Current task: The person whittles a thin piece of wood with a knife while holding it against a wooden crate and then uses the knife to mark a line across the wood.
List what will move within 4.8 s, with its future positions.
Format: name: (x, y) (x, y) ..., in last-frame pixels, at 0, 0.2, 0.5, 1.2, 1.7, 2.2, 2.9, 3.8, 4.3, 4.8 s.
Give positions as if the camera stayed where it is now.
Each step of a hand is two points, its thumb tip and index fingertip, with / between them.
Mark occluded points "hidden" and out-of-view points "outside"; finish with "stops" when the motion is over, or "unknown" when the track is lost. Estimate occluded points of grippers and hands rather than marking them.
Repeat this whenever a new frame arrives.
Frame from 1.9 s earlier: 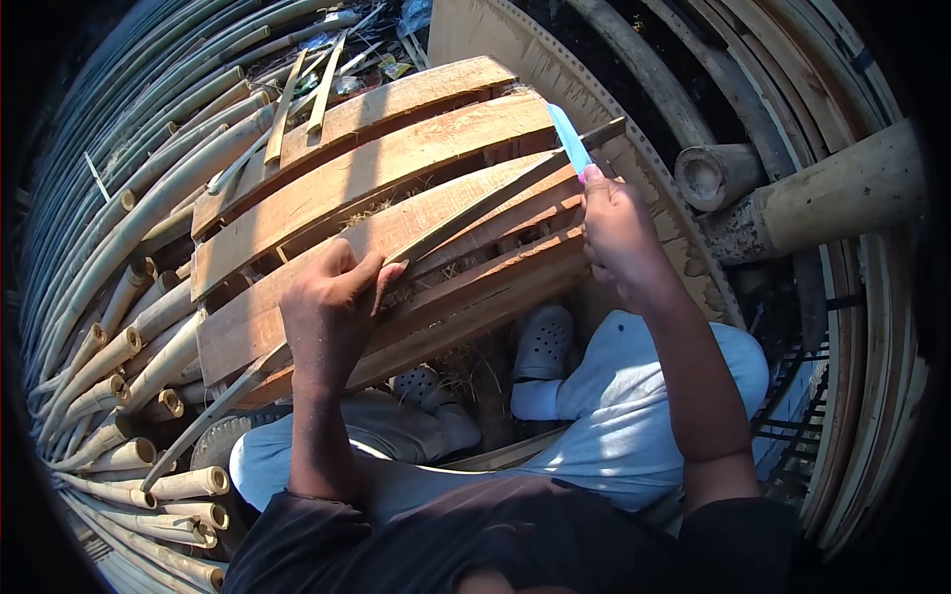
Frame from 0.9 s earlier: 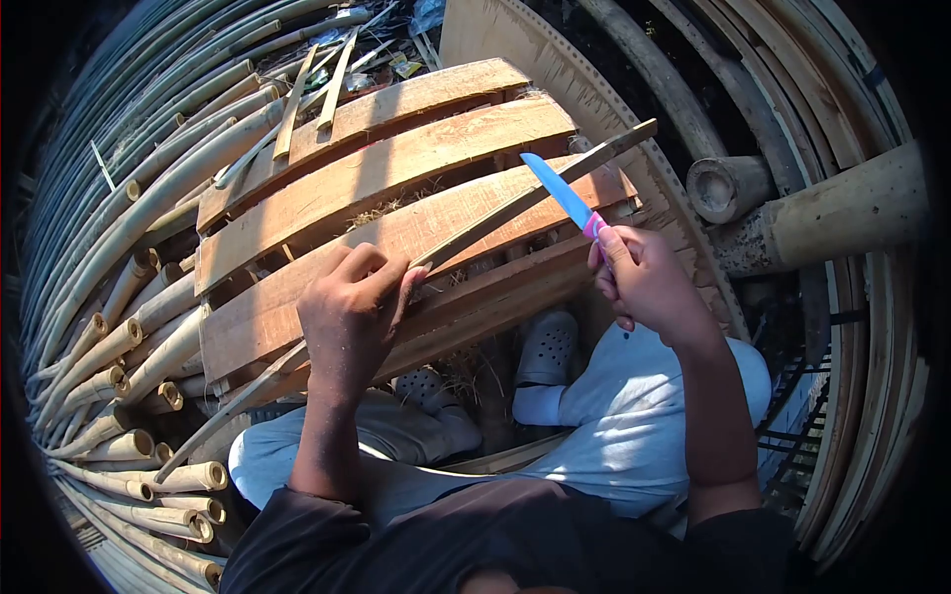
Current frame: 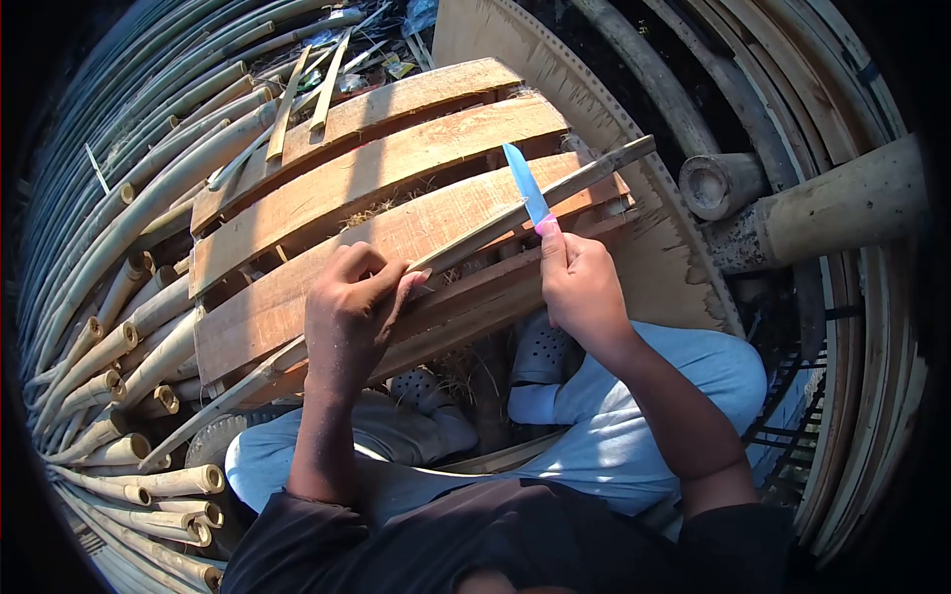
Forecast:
knife with pink and purple handle: (541, 215) (549, 198) (530, 212) (499, 232) (568, 184) (562, 170) (601, 140) (581, 185) (581, 183) (573, 187)
long thin bamboo strip: (412, 272) (410, 272) (410, 273) (411, 273) (410, 273) (425, 277) (399, 256) stops
left hand: (420, 279)/(405, 272) (420, 281)/(406, 271) (420, 281)/(409, 270) (423, 281)/(412, 271) (417, 282)/(405, 267) (423, 294)/(413, 282) (372, 280)/(354, 277) (386, 269)/(371, 261) stops
right hand: (540, 226)/(549, 276) (567, 193)/(563, 248) (530, 226)/(529, 267) (515, 238)/(529, 289) (555, 204)/(567, 208) (560, 204)/(567, 173) (598, 174)/(610, 146) (580, 191)/(581, 240) (586, 185)/(586, 229) (587, 189)/(576, 237)

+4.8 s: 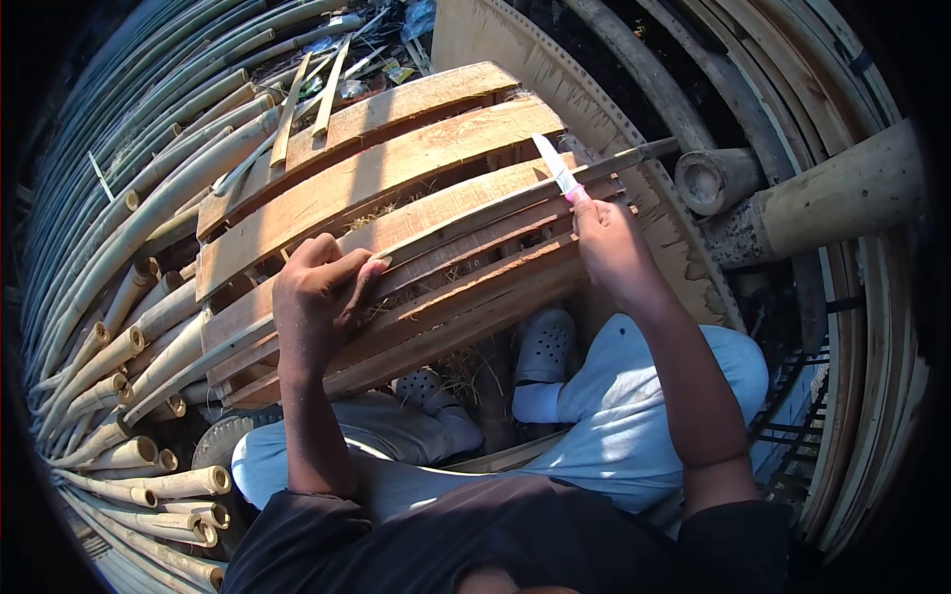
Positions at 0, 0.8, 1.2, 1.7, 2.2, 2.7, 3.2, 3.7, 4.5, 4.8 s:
knife with pink and purple handle: (569, 186) (572, 188) (566, 191) (555, 198) (606, 176) (574, 185) (574, 195) (595, 171) (569, 179) (590, 177)
right hand: (583, 187)/(573, 235) (577, 192)/(570, 230) (574, 191)/(575, 235) (551, 208)/(554, 249) (585, 192)/(584, 227) (576, 186)/(579, 226) (564, 210)/(557, 244) (590, 178)/(591, 212) (569, 195)/(570, 228) (586, 187)/(591, 223)

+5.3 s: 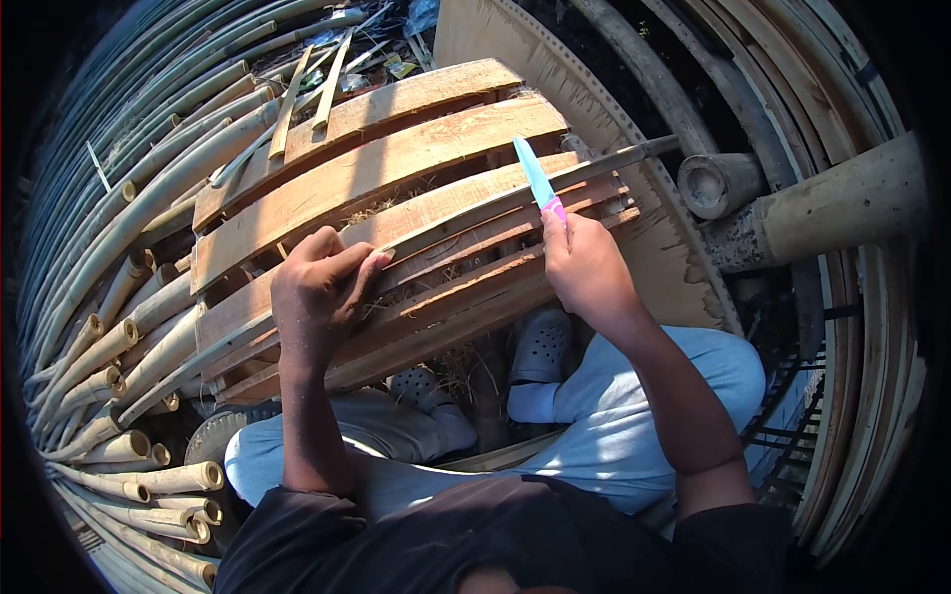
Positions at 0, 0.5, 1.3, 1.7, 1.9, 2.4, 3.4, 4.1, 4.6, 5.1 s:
knife with pink and purple handle: (547, 199) (597, 175) (550, 198) (595, 177) (540, 201) (535, 218) (603, 185) (549, 211) (519, 230) (515, 243)
right hand: (546, 211)/(553, 246) (590, 184)/(586, 217) (557, 207)/(555, 247) (576, 192)/(571, 229) (547, 207)/(549, 250) (524, 232)/(530, 274) (604, 188)/(601, 229) (563, 207)/(564, 254) (509, 244)/(516, 284) (511, 254)/(519, 304)

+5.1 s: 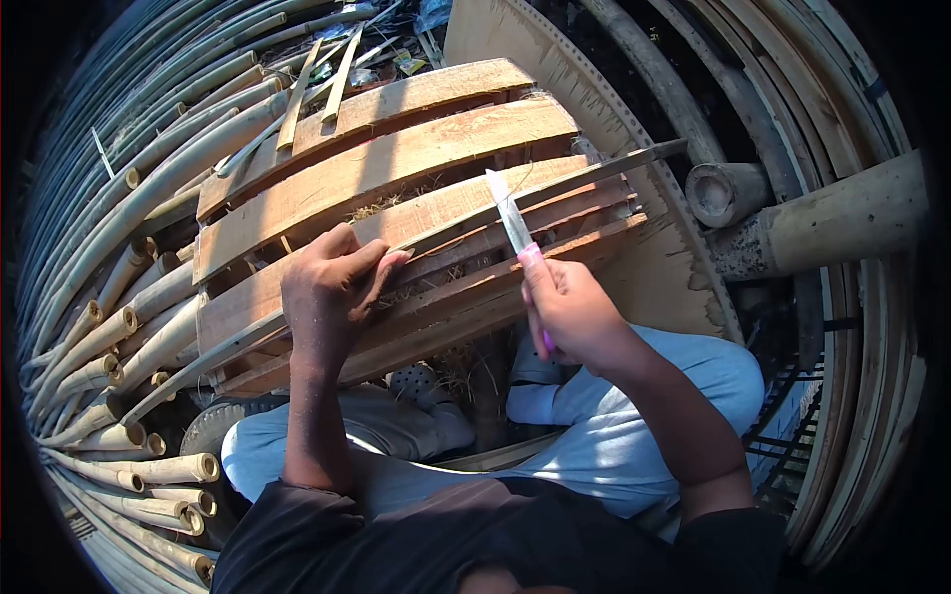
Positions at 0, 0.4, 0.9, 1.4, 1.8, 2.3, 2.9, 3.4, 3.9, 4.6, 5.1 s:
knife with pink and purple handle: (525, 244) (492, 266) (554, 233) (622, 189) (584, 204) (577, 211) (565, 213) (557, 212) (557, 211) (603, 194) (597, 194)
right hand: (520, 255)/(526, 305) (503, 264)/(515, 312) (545, 246)/(548, 296) (618, 204)/(613, 228) (589, 206)/(594, 257) (577, 215)/(577, 256) (562, 221)/(563, 260) (549, 222)/(554, 255) (552, 220)/(562, 250) (590, 207)/(615, 247) (588, 208)/(607, 243)

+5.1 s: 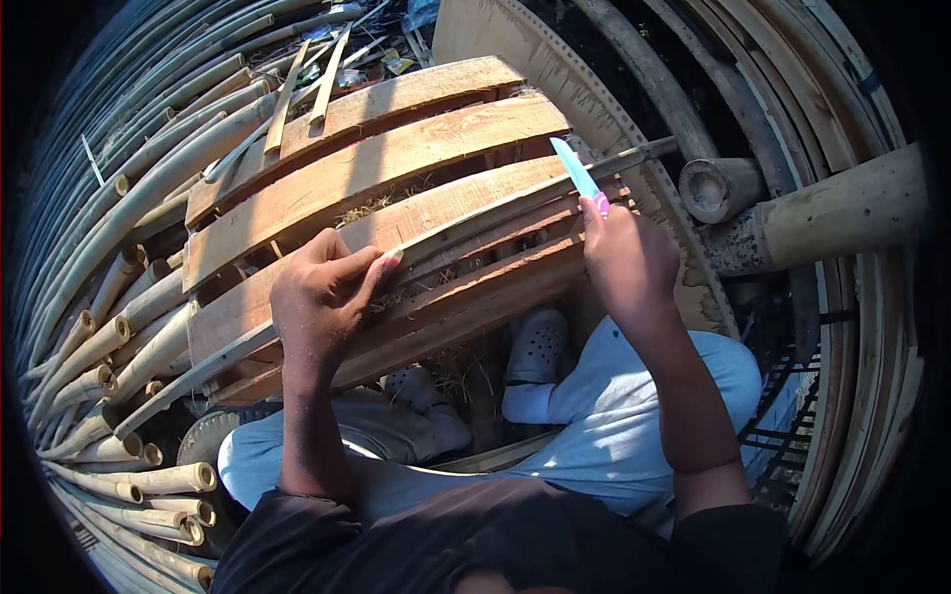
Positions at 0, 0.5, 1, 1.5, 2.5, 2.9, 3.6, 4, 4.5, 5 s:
knife with pink and purple handle: (590, 192) (597, 195) (565, 207) (545, 218) (533, 233) (569, 210) (535, 225) (615, 167) (599, 168) (534, 206)
right hand: (581, 206)/(601, 241) (586, 208)/(609, 249) (561, 214)/(572, 255) (555, 223)/(569, 262) (523, 252)/(548, 288) (564, 216)/(582, 254) (539, 240)/(558, 274) (559, 214)/(580, 249) (584, 186)/(597, 213) (532, 220)/(557, 250)

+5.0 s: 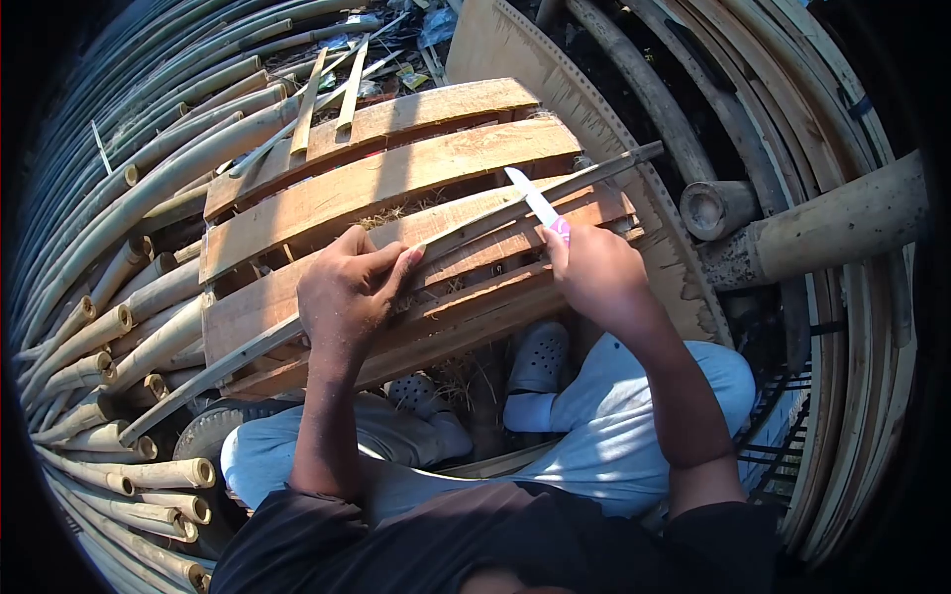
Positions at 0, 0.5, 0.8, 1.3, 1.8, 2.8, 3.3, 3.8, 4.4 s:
knife with pink and purple handle: (551, 220) (546, 216) (576, 197) (553, 216) (537, 225) (534, 225) (534, 219) (536, 220) (572, 263)
long thin bamboo strip: (412, 249) (413, 249) (411, 251) (410, 251) (411, 251) (412, 254) (414, 257) (418, 259) (426, 284)
left hand: (416, 255)/(403, 244) (419, 253)/(406, 252) (420, 257)/(405, 248) (420, 256)/(407, 247) (416, 257)/(403, 247) (417, 258)/(404, 247) (422, 261)/(406, 258) (426, 261)/(412, 259) (461, 291)/(440, 280)
right hand: (549, 232)/(570, 261) (546, 232)/(569, 259) (570, 208)/(586, 239) (568, 211)/(585, 242) (548, 235)/(569, 269) (531, 245)/(555, 269) (533, 238)/(563, 267) (533, 239)/(561, 263) (570, 281)/(559, 303)

